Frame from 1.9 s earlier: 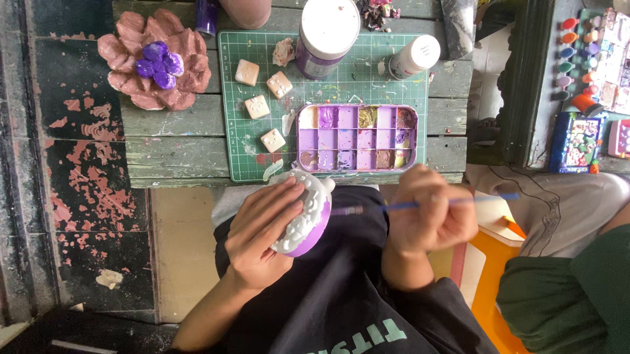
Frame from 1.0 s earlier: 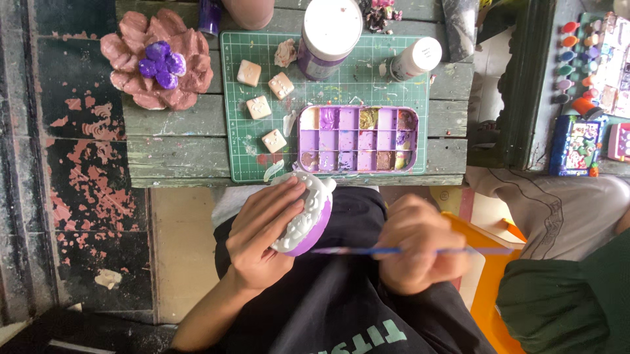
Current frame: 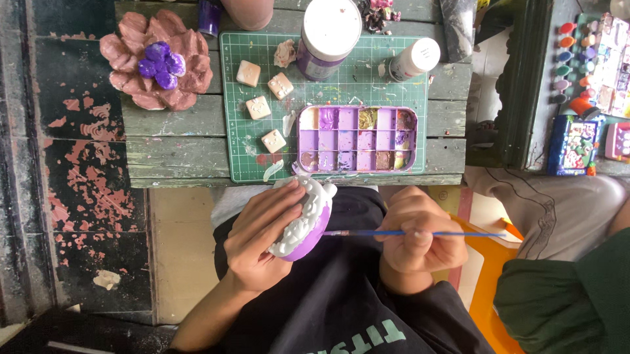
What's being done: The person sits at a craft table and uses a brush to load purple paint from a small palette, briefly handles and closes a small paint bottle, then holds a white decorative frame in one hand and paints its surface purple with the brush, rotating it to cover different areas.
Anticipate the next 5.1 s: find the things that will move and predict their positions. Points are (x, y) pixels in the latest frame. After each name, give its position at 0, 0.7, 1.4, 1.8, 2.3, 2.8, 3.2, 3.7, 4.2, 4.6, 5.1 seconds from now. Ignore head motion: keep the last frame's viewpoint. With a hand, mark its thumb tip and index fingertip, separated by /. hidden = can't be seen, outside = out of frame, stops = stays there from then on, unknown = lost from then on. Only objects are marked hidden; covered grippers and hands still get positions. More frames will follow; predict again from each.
white and purple decorative frame: (302, 218) (293, 221) (300, 221) (298, 226) (293, 223) (292, 216) (289, 213) stops
blue paintbrush: (413, 233) (412, 138) (406, 126) (442, 222) (422, 247) (440, 251) (422, 284) (418, 282) (419, 294) (430, 254) (423, 273)
left hand: (301, 221)/(299, 204) (294, 223)/(287, 205) (302, 233)/(300, 210) (301, 239)/(294, 219) (304, 243)/(285, 233) (298, 234)/(284, 230) (292, 234)/(283, 228) (289, 235)/(282, 227) (288, 234)/(282, 227) (291, 227)/(283, 223) (290, 226)/(281, 221)
right hand: (422, 231)/(410, 224) (408, 127)/(405, 133) (401, 113)/(400, 115) (472, 218)/(453, 216) (450, 253)/(429, 239) (466, 264)/(448, 241) (435, 305)/(426, 269) (422, 300)/(414, 267) (434, 312)/(420, 286) (444, 271)/(430, 252) (436, 277)/(420, 261)

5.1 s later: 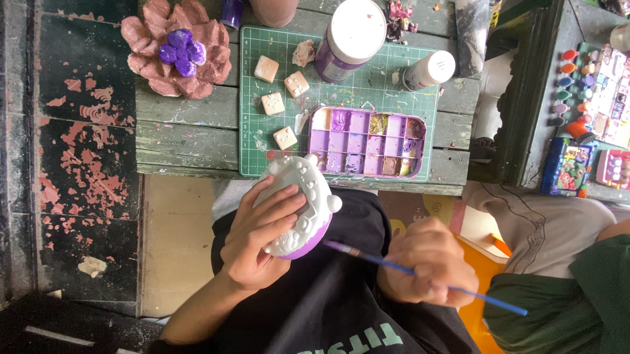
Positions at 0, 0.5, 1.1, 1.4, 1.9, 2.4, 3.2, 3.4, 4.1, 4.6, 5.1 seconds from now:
blue paintbrush: (425, 277) (413, 279) (411, 278) (413, 283) (412, 279) (413, 256) (419, 255) (413, 257) (373, 248) (376, 250) (354, 237)
left hand: (296, 223)/(289, 217) (303, 223)/(290, 216) (299, 222)/(293, 215) (302, 222)/(294, 214) (300, 221)/(289, 214) (299, 218)/(289, 212) (300, 220)/(288, 210) (300, 219)/(287, 210) (305, 221)/(286, 205) stops
right hand: (439, 282)/(421, 266) (421, 290)/(409, 272) (424, 292)/(407, 267) (427, 293)/(407, 268) (418, 282)/(407, 261) (422, 252)/(407, 240) (423, 267)/(409, 248) (426, 268)/(415, 248) (381, 261)/(384, 250) (386, 265)/(387, 253) (358, 238)/(359, 239)

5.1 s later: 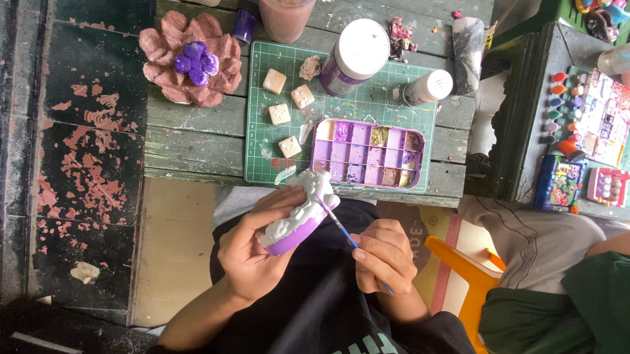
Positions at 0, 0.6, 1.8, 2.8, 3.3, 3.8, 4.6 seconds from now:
blue paintbrush: (354, 245) (360, 246) (384, 251) (383, 259) (384, 258) (388, 259) (392, 247)
left hand: (307, 227)/(290, 208) (304, 225)/(286, 206) (302, 221)/(286, 208) (291, 220)/(290, 211) (290, 219)/(290, 211) (295, 218)/(286, 209) (298, 221)/(286, 210)
right hand: (358, 246)/(359, 246) (364, 259)/(367, 243) (397, 265)/(394, 244) (381, 262)/(389, 248) (384, 256)/(391, 245) (393, 264)/(393, 251) (407, 260)/(399, 245)

